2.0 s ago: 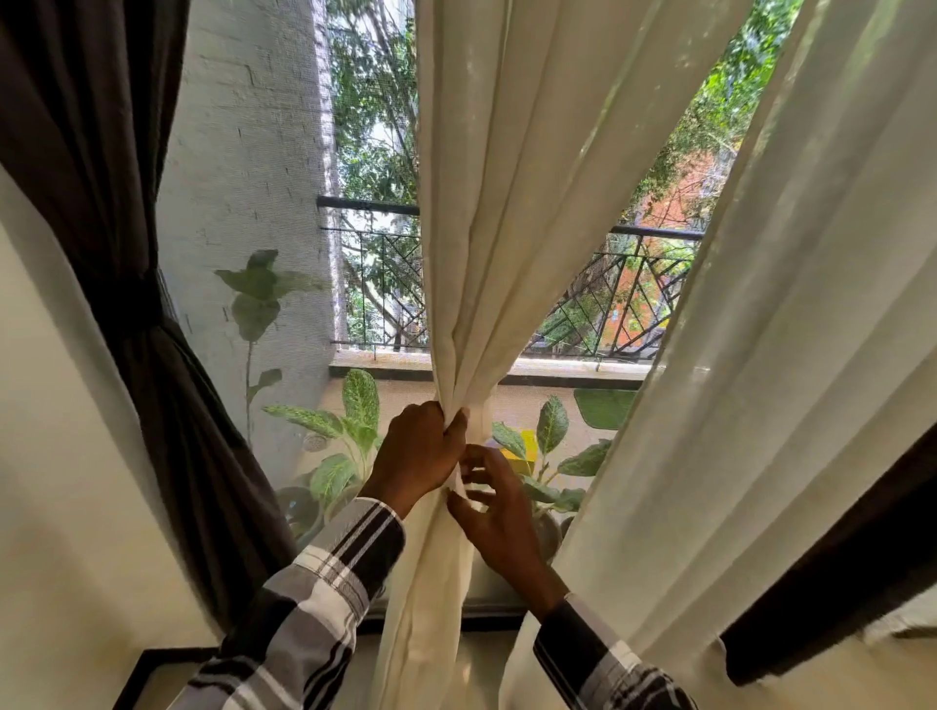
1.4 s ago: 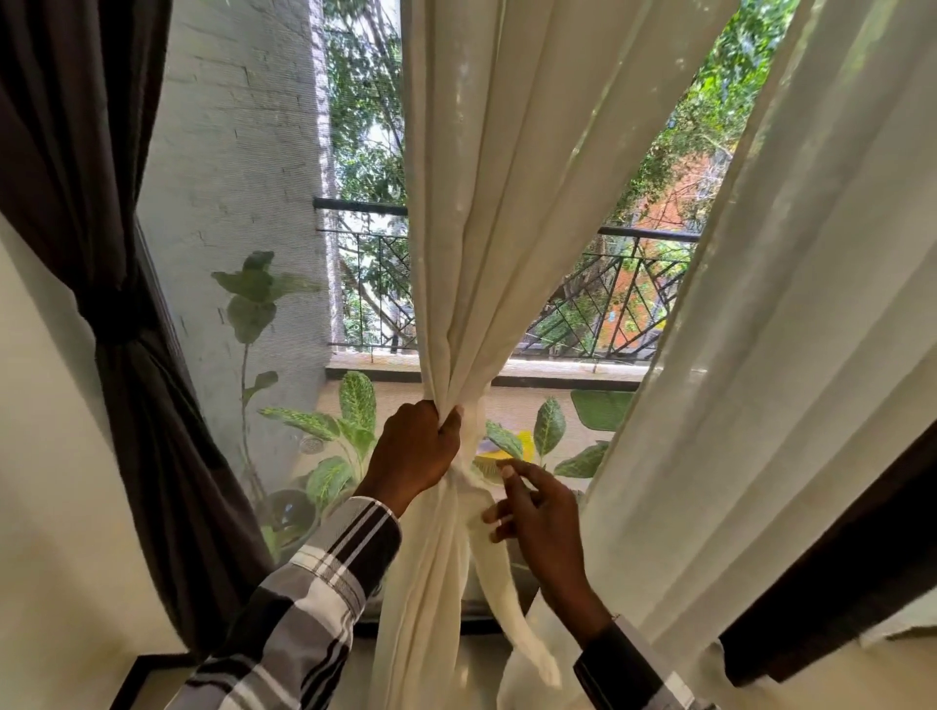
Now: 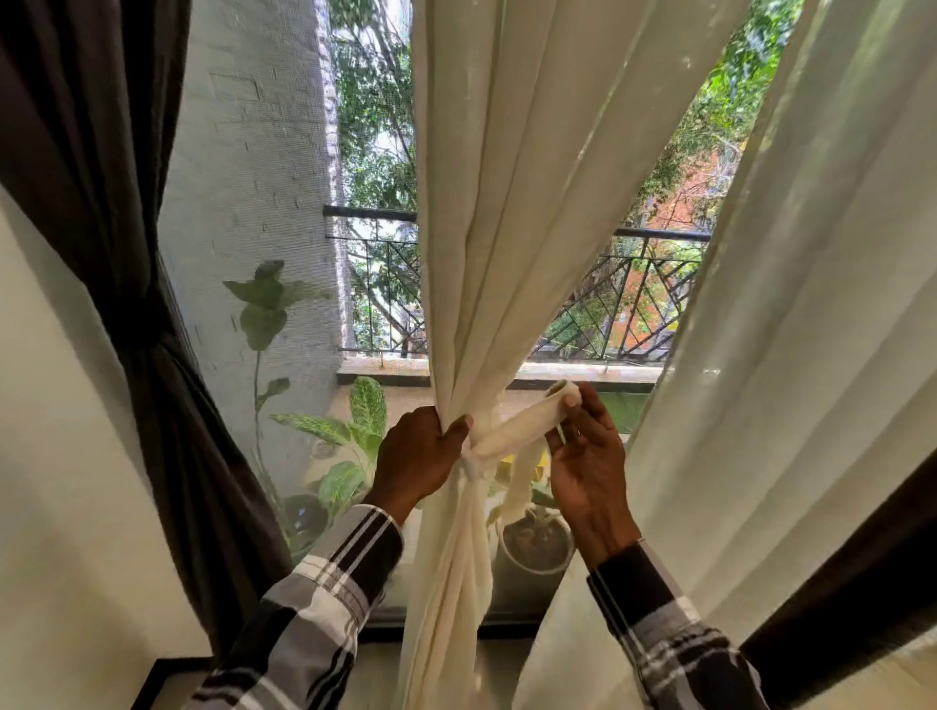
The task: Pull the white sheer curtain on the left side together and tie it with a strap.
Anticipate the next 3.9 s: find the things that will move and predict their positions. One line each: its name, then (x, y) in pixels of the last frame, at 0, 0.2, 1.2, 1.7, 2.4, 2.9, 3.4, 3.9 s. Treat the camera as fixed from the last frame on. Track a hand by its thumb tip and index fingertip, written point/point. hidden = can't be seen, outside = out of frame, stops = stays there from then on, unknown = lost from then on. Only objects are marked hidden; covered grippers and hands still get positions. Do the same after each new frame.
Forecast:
white sheer curtain: (505, 263) (509, 260) (538, 263) (536, 258) (521, 268) (503, 261) (503, 253) (508, 250)
white fabric tie strap: (524, 426) (517, 425) (482, 476) (481, 475) (467, 470) (443, 478) (427, 512) (468, 468)
left hand: (469, 414)/(449, 433) (480, 421)/(464, 432) (495, 450)/(490, 423) (498, 442)/(459, 441) (482, 426)/(472, 441) (469, 414)/(457, 422) stops
right hand: (565, 405)/(575, 384) (553, 399)/(567, 381) (466, 435)/(463, 428) unknown

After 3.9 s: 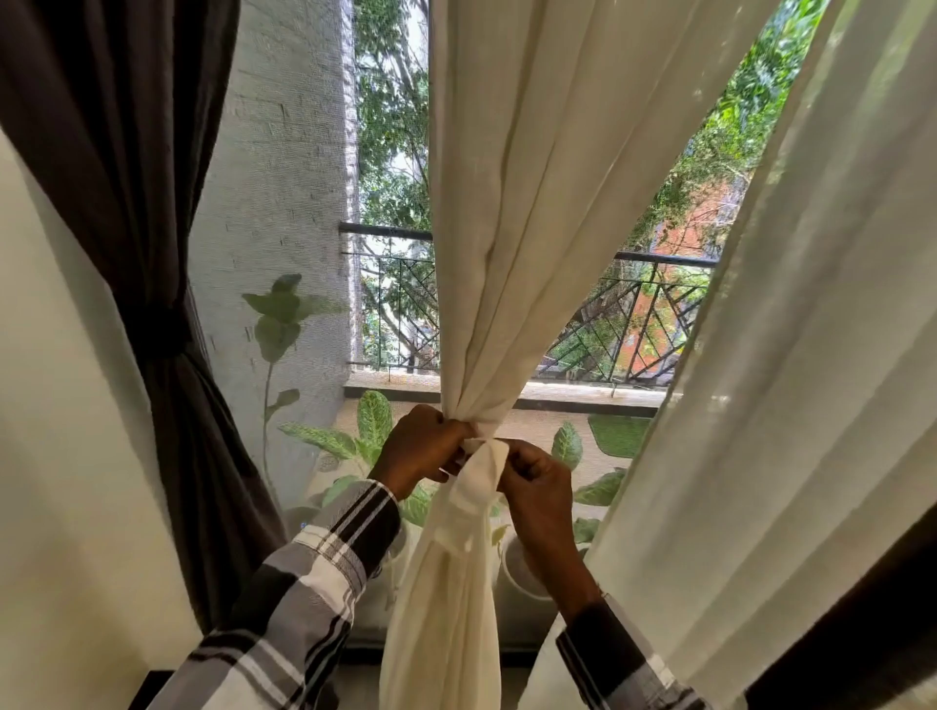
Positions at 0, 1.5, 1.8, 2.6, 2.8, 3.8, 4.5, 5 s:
white fabric tie strap: (474, 483) (528, 411) (501, 442) (479, 468) (475, 467) (461, 460) (469, 448) (450, 438)
left hand: (475, 429)/(469, 442) (483, 429)/(480, 432) (492, 430)/(493, 417) (479, 460)/(476, 441) (481, 449)/(469, 401) (435, 426)/(420, 434) (437, 446)/(432, 438) (419, 460)/(407, 457)
right hand: (481, 455)/(478, 444) (544, 401)/(546, 396) (525, 395)/(525, 383) (483, 432)/(460, 430) (488, 429)/(465, 427) (480, 453)/(472, 434) (490, 434)/(485, 422) (482, 438)/(481, 422)

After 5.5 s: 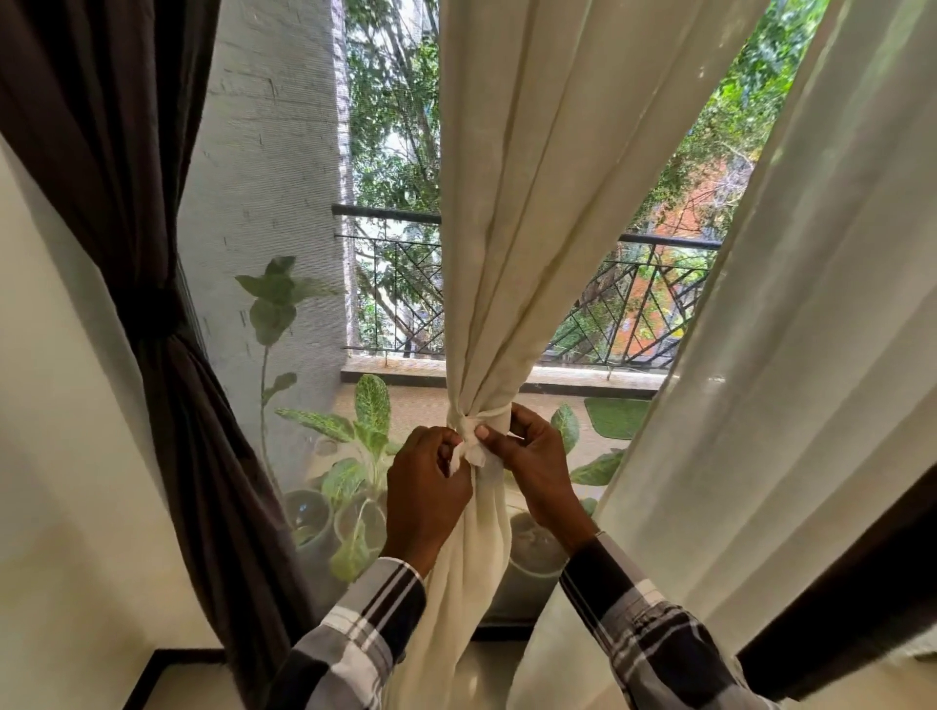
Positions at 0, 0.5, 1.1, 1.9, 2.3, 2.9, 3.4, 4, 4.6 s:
white sheer curtain: (518, 271) (515, 268) (514, 264) (538, 210) stops
white fabric tie strap: (474, 435) (474, 428) (479, 425) (488, 410) (493, 403) stops
left hand: (467, 456)/(460, 444) (477, 458)/(463, 431) (462, 449)/(460, 429) (521, 358)/(519, 293) (704, 320)/(719, 247) (742, 309)/(694, 245) (758, 287)/(728, 264) (731, 373)/(760, 334) (749, 389)/(747, 391)
right hand: (480, 430)/(483, 409) (472, 433)/(475, 412) (462, 449)/(471, 419) (517, 356)/(555, 311) (747, 322)/(784, 282) (898, 382)/outside (823, 322)/(821, 320) (754, 388)/(759, 410) (923, 382)/outside

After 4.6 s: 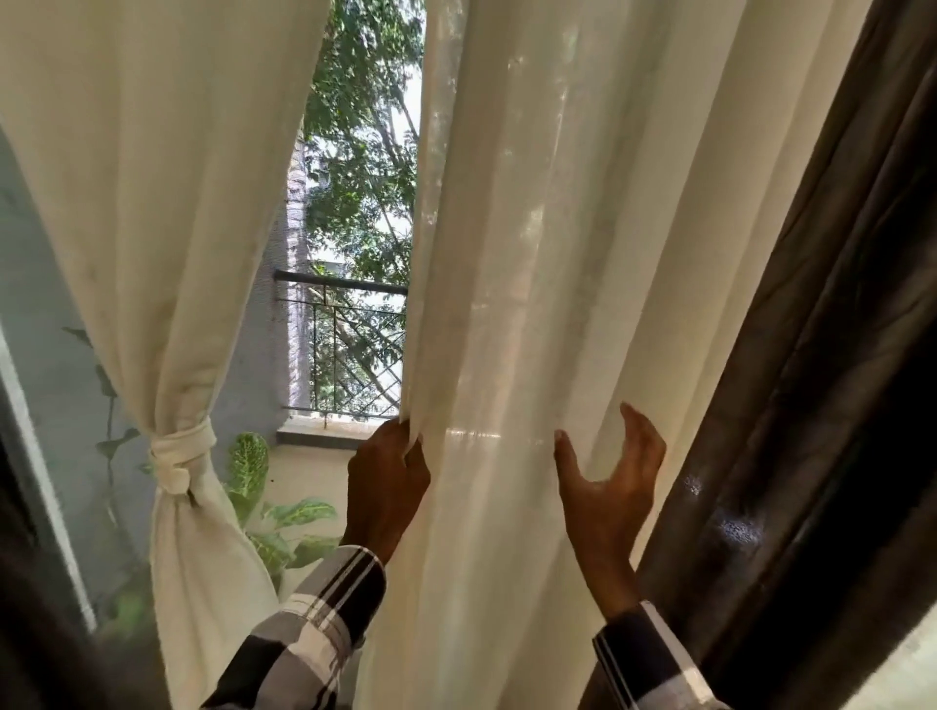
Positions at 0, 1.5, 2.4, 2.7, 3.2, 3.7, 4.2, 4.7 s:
white sheer curtain: (578, 307) (595, 321) (587, 322) (579, 328) (565, 320) (547, 304) (519, 299) (570, 323)
left hand: (413, 440)/(414, 442) (475, 465)/(487, 424) (496, 476)/(504, 444) (489, 482)/(501, 474) (457, 477)/(469, 466) (446, 463)/(455, 448) (420, 463)/(433, 450) (479, 472)/(489, 449)
right hand: (560, 435)/(619, 407) (606, 453)/(666, 425) (493, 503)/(487, 519) (480, 523)/(481, 505) (534, 426)/(583, 404) (523, 409)/(594, 392) (501, 432)/(510, 420) (510, 494)/(517, 464)

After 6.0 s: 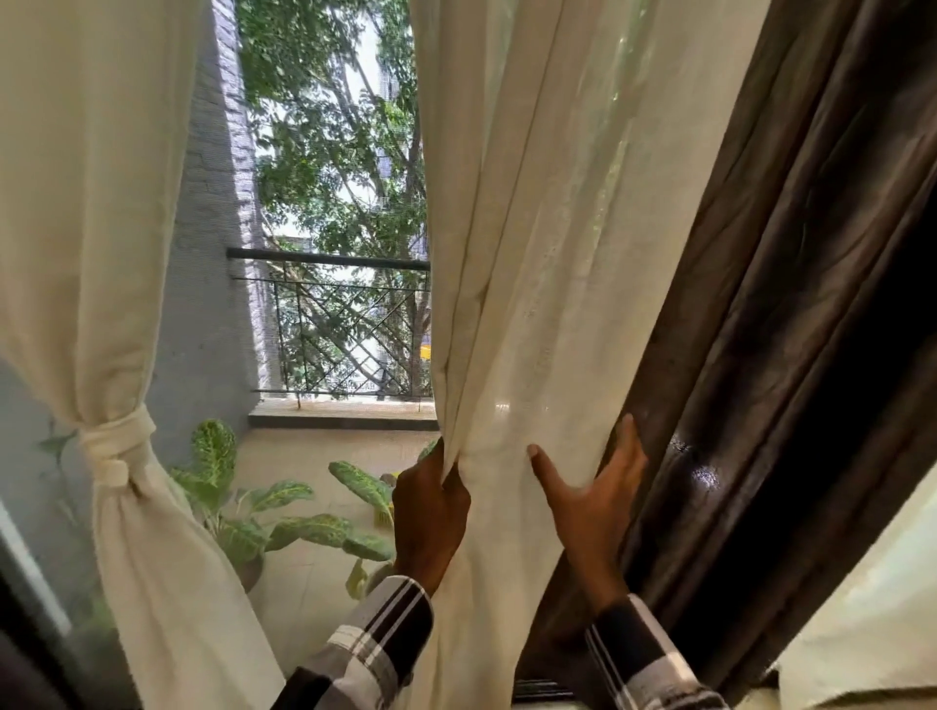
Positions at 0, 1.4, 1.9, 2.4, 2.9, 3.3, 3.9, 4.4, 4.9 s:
white sheer curtain: (539, 293) (491, 290) (492, 291) (503, 297) (498, 292) (515, 289) (510, 283) (517, 286) (519, 291)
white fabric tie strap: hidden hidden hidden (503, 467) (502, 464) (535, 504) hidden hidden (400, 524)
left hand: (455, 456)/(462, 436) (453, 452)/(459, 444) (444, 453)/(451, 442) (467, 455)/(477, 448) (475, 451)/(478, 444) (489, 459)/(490, 441) (489, 451)/(453, 432) (497, 466)/(467, 413) (494, 468)/(466, 428)
right hand: (533, 447)/(621, 416) (484, 468)/(499, 425) (518, 443)/(508, 429) (469, 487)/(487, 434) (486, 464)/(508, 420) (522, 417)/(521, 395) (482, 412)/(454, 431) (491, 424)/(464, 434) (490, 423)/(461, 435)

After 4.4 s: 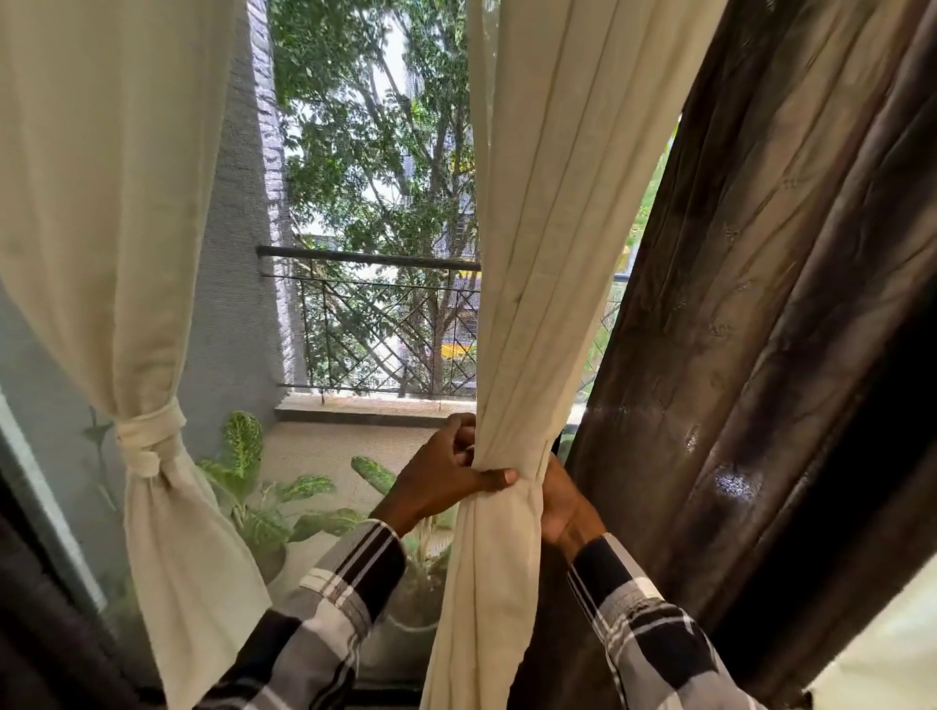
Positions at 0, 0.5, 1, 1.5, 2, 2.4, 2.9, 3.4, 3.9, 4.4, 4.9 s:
white sheer curtain: (542, 293) (544, 298) (525, 299) (522, 304) (513, 306) (509, 296) (506, 290) (512, 285) (536, 286) (517, 300) (522, 300)
white fabric tie strap: hidden (417, 534) (446, 454) (479, 463) (494, 461) (504, 578) (505, 502) (505, 460) (491, 486) (478, 494) (477, 488)
left hand: (517, 479)/(487, 422) (515, 482)/(486, 437) (478, 446)/(439, 483) (486, 454)/(480, 454) (476, 437)/(485, 453) (530, 431)/(465, 412) (499, 418)/(481, 407) (494, 438)/(492, 415) (500, 460)/(507, 439) (496, 462)/(486, 460) (458, 510)/(428, 509)
right hand: (512, 434)/(484, 444) (511, 433)/(481, 444) (498, 454)/(489, 443) (497, 461)/(530, 444) (482, 474)/(486, 455) (490, 471)/(485, 460) (502, 505)/(500, 499) (533, 448)/(527, 448) (489, 459)/(477, 437) (516, 453)/(486, 448) (480, 486)/(489, 459)

